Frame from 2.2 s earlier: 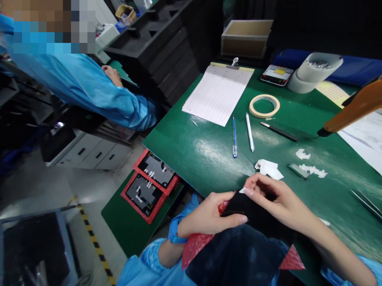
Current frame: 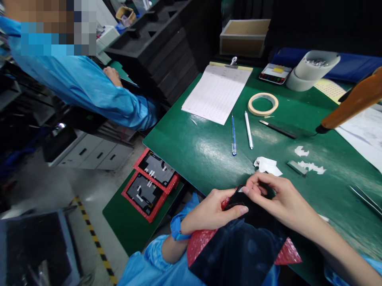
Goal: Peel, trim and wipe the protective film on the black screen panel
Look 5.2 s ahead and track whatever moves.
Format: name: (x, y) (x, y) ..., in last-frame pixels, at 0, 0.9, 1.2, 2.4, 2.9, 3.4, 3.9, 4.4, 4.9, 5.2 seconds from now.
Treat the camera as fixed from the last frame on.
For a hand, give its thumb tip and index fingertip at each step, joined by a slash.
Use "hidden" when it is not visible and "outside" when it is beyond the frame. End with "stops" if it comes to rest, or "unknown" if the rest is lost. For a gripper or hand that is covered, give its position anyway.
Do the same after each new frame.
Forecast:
black screen panel: (240, 245) (239, 244) (238, 244) (244, 186) (219, 196) (219, 198) (217, 181) (221, 181) (219, 181) (218, 180)
red bubble wrap sleeve: (241, 246) (240, 245) (240, 245) (224, 190) (212, 196) (223, 201) (219, 184) (223, 185) (221, 185) (220, 184)
blue ballpoint pen: (233, 135) (233, 135) (233, 135) (233, 135) (233, 135) (233, 135) (233, 135) (236, 132) (262, 140) (310, 171)
left hand: (249, 210)/(247, 207) (256, 213)/(241, 210) (256, 210)/(235, 209) (179, 179)/(202, 173) (181, 194)/(184, 188) (184, 187)/(191, 184) (194, 166)/(188, 150) (195, 163)/(187, 143) (193, 144)/(197, 134) (242, 112)/(250, 108)
right hand: (243, 185)/(250, 196) (237, 187)/(245, 187) (236, 183)/(246, 197) (264, 164)/(267, 177) (258, 170)/(253, 173) (260, 183)/(238, 187) (255, 164)/(263, 171) (229, 131)/(236, 126) (251, 125)/(251, 129) (281, 148)/(271, 158)

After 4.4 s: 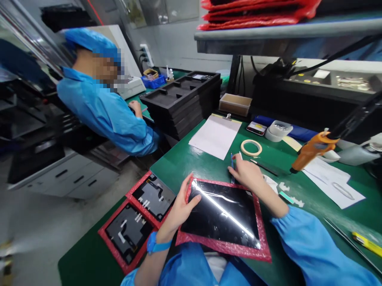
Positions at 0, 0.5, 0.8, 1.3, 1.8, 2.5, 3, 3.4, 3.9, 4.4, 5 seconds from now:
blue ballpoint pen: (232, 167) (256, 175) (289, 199) (286, 194) (285, 195) (288, 196) (293, 194) (295, 195) (295, 194) (295, 194) (282, 196)
left hand: (200, 192)/(191, 173) (202, 174)/(205, 166) (238, 154)/(244, 151) (237, 155)/(242, 154) (242, 176)/(242, 175) (243, 190)/(236, 187) (246, 190)/(238, 186) (247, 191)/(238, 186) (244, 192)/(237, 188) (250, 195)/(238, 191) (238, 189)/(239, 191)
right hand: (227, 165)/(231, 161) (247, 164)/(245, 166) (268, 182)/(261, 190) (263, 181)/(259, 191) (256, 180)/(262, 197) (258, 180)/(263, 198) (263, 178)/(267, 197) (265, 178)/(269, 198) (265, 178)/(270, 198) (268, 177)/(269, 197) (252, 179)/(254, 191)

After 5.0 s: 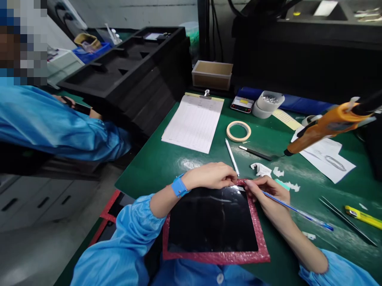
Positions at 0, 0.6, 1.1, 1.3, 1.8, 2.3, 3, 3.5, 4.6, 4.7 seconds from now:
blue ballpoint pen: (290, 208) (285, 197) (283, 198) (283, 199) (284, 198) stops
left hand: (230, 184)/(231, 187) (237, 198)/(228, 185) stops
right hand: (246, 180)/(248, 188) (235, 177)/(253, 193) (233, 179)/(250, 194) (237, 179)/(251, 193) (236, 179)/(251, 193) (239, 180)/(252, 194) stops

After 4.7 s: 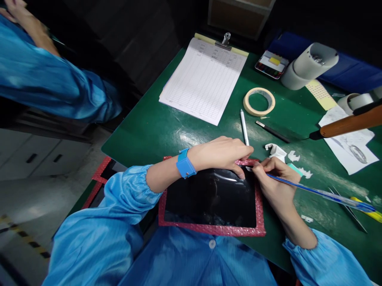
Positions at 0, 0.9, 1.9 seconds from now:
blue ballpoint pen: (310, 189) (311, 189) (322, 201)
left hand: (242, 176)/(239, 161) (243, 178)/(240, 161) (244, 178)/(230, 162)
right hand: (253, 163)/(265, 177) (254, 164)/(266, 178) (271, 157)/(273, 169)

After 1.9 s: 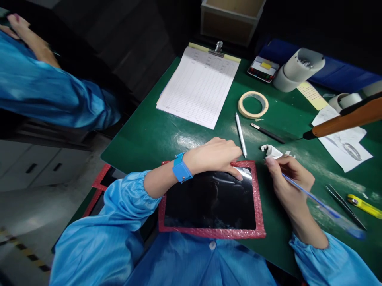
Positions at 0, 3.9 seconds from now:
red bubble wrap sleeve: (212, 201) (204, 195)
blue ballpoint pen: (316, 199) (273, 179)
left hand: (242, 179)/(227, 164) (163, 198)/(161, 195)
right hand: (266, 158)/(269, 169) (243, 197)/(237, 172)

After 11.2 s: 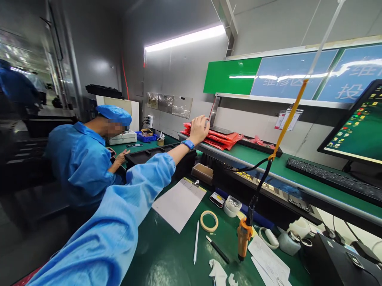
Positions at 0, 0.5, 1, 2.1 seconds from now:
blue ballpoint pen: hidden (205, 274) (205, 274) (206, 262)
white stylus pen: (196, 242) (196, 242) (195, 242) (197, 253)
left hand: (213, 124)/(211, 121) (190, 234)/(199, 234) (193, 270)/(198, 276) (192, 264)/(199, 267)

